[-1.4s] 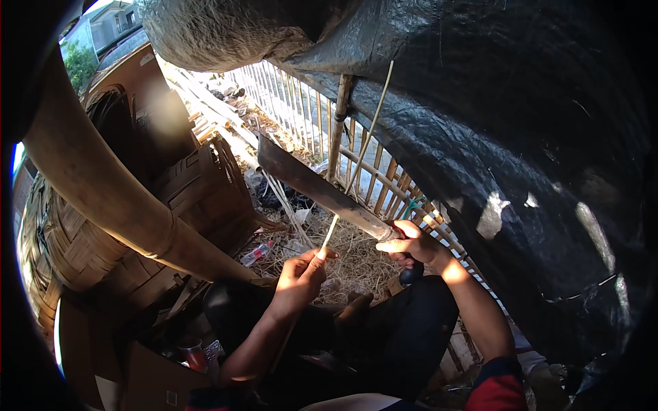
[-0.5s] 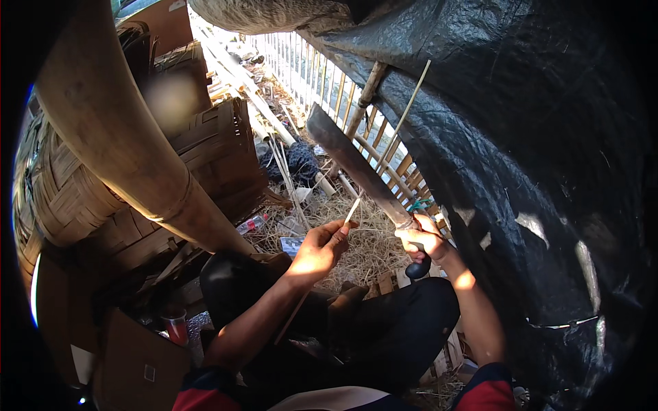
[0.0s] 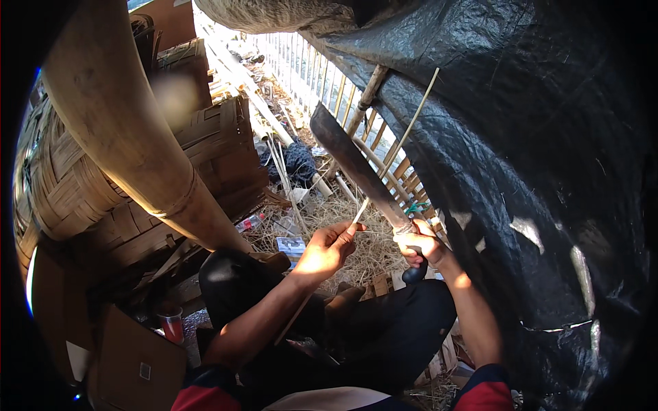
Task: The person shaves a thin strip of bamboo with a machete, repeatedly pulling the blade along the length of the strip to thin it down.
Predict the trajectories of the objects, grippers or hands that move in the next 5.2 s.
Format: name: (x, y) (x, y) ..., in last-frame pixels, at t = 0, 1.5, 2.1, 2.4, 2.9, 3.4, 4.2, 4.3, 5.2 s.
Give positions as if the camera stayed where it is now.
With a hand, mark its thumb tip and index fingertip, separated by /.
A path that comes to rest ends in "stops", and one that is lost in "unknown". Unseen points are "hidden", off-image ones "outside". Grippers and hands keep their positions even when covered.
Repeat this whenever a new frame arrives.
machete with black handle: (368, 180) (357, 190) (360, 170) (350, 193) (348, 194) (348, 197) (348, 202) (346, 205) (330, 222)
thin bamboo strip: (363, 208) (361, 213) (369, 204) (359, 215) (353, 218) (353, 218) (352, 221) (351, 224) (361, 216)
left hand: (354, 227)/(366, 232) (353, 239)/(356, 232) (354, 239)/(365, 239) (351, 238)/(362, 238) (346, 239)/(357, 240) (346, 238)/(356, 239) (346, 241)/(353, 243) (345, 244)/(352, 244) (347, 247)/(355, 247)
right hand: (396, 241)/(400, 241) (396, 242)/(398, 239) (389, 232)/(396, 219) (388, 244)/(387, 236) (386, 249)/(389, 243) (386, 248)/(392, 246) (387, 254)/(390, 250) (389, 254)/(391, 249) (388, 246)/(388, 225)

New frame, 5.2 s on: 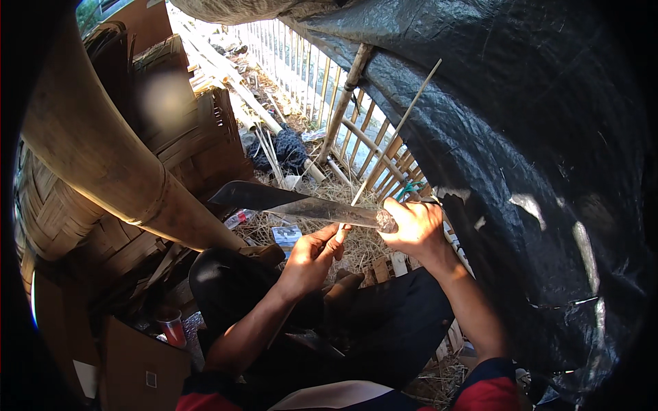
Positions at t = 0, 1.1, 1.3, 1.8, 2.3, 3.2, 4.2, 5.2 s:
machete with black handle: (324, 210) (339, 216) (331, 221) (387, 165) (397, 163) (440, 155) (407, 169) (401, 175)
thin bamboo strip: (356, 200) (356, 203) (356, 206) (356, 220) (360, 224) (343, 237) (332, 255) (334, 252)
left hand: (343, 235)/(352, 234) (343, 244)/(350, 240) (343, 245)/(350, 242) (345, 255)/(351, 249) (340, 259)/(339, 247) (308, 305)/(318, 300) (289, 327)/(299, 322) (287, 339)/(298, 336)
right hand: (386, 230)/(385, 208) (402, 227)/(403, 212) (393, 236)/(390, 211) (425, 207)/(429, 194) (429, 209)/(436, 199) (444, 202)/(456, 196) (432, 211)/(437, 204) (434, 218)/(440, 214)

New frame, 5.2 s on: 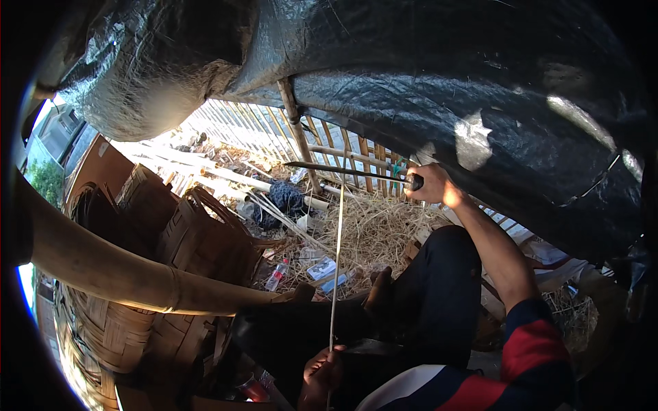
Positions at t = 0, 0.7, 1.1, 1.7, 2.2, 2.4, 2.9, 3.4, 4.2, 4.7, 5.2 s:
machete with black handle: (360, 173) (350, 154) (312, 197) (303, 220) (310, 128) (320, 120) (302, 128) (270, 162) (230, 260) (252, 253) (305, 249)
thin bamboo strip: (337, 267) (313, 249) (313, 222) (301, 216) (293, 174) (311, 172) (289, 163) (242, 197) (275, 275) (287, 255) (289, 233)
left hand: (331, 355)/(343, 349) (317, 298)/(325, 296) (315, 267)/(326, 269) (311, 263)/(318, 264) (306, 229)/(315, 227) (329, 236)/(329, 230) (326, 235)/(327, 225) (323, 231)/(317, 233) (292, 332)/(272, 325) (285, 303)/(286, 297) (293, 260)/(301, 253)
right hand: (411, 189)/(415, 182) (393, 191)/(404, 184) (363, 226)/(364, 197) (362, 240)/(358, 212) (329, 203)/(334, 193) (327, 198)/(335, 189) (303, 198)/(308, 185) (282, 218)/(289, 211) (283, 257)/(278, 248) (312, 250)/(295, 234) (364, 224)/(345, 212)

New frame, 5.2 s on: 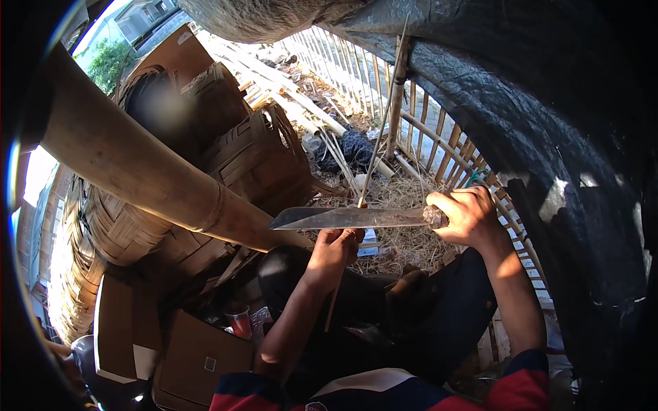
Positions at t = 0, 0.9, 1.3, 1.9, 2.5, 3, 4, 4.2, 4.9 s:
machete with black handle: (372, 218) (377, 186) (355, 237) (376, 193) (388, 172) (361, 239) (377, 190) (352, 228) (375, 183)
thin bamboo strip: (364, 193) (371, 200) (375, 198) (366, 206) (371, 203) (372, 214) (356, 224) (358, 222) (358, 229)
left hand: (355, 223)/(365, 218) (358, 251)/(362, 233) (362, 245)/(371, 251) (357, 252)/(365, 242) (355, 260)/(364, 251) (358, 268)/(364, 258) (338, 288)/(344, 277) (340, 288)/(346, 277) (342, 291)/(348, 281)
right hand: (441, 221)/(432, 201) (447, 208)/(442, 182) (428, 224)/(423, 211) (444, 211)/(439, 193) (446, 200)/(443, 182) (430, 224)/(423, 208) (432, 215)/(434, 202) (415, 224)/(419, 207) (423, 210)/(435, 203)

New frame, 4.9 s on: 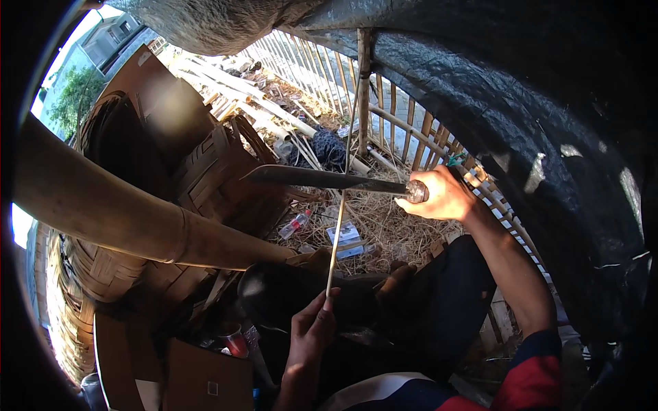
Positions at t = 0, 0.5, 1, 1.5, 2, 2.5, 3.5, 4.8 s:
machete with black handle: (350, 182) (347, 171) (399, 102) (315, 185) (334, 125) (378, 110) (415, 104) (455, 89)
thin bamboo strip: (337, 234) (343, 232) (382, 229) (354, 219) (325, 200) (326, 174) (351, 166) (418, 170)
left hand: (330, 301)/(336, 289) (333, 307)/(342, 303) (352, 320)/(358, 330) (351, 272)/(358, 266) (329, 228)/(341, 221) (323, 159)/(334, 159) (357, 185)/(360, 182) (387, 219)/(383, 216)
right hand: (404, 204)/(416, 195) (399, 198)/(412, 189) (393, 164)/(395, 170) (370, 223)/(373, 211) (390, 187)/(387, 187) (406, 175)/(407, 176) (412, 151)/(414, 152) (420, 150)/(437, 143)

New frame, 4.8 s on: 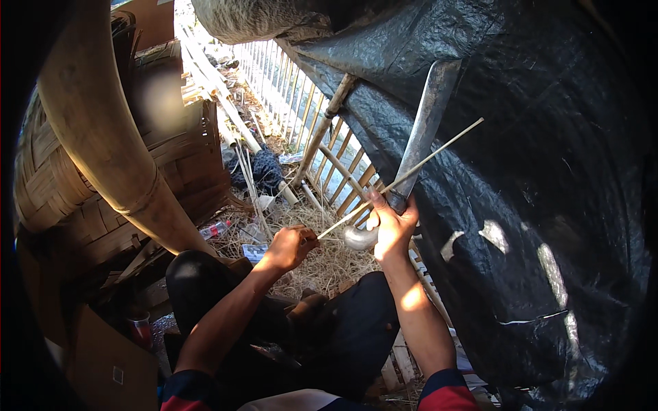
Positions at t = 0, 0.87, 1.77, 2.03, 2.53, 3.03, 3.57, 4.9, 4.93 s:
machete with black handle: (415, 154) (421, 165) (542, 141) (594, 145) (616, 151) (549, 179) (500, 168) (310, 160) (309, 161)
thin bamboo strip: (360, 209) (343, 216) (413, 201) (443, 199) (455, 202) (433, 218) (413, 189) (276, 228) (277, 228)
left hand: (317, 245)/(314, 241) (277, 237)/(274, 236) (293, 239)/(289, 236) (292, 238)/(289, 235) (279, 233)/(278, 232) (300, 222)/(297, 219) (324, 223)/(323, 215) (273, 250)/(278, 236) (270, 250)/(278, 233)
right hand: (372, 192)/(386, 190) (384, 193)/(393, 191) (522, 156)/(511, 161) (590, 149)/(584, 153) (616, 158)/(612, 159) (525, 192)/(522, 186) (482, 182)/(471, 188) (286, 196)/(287, 206) (285, 193)/(286, 202)

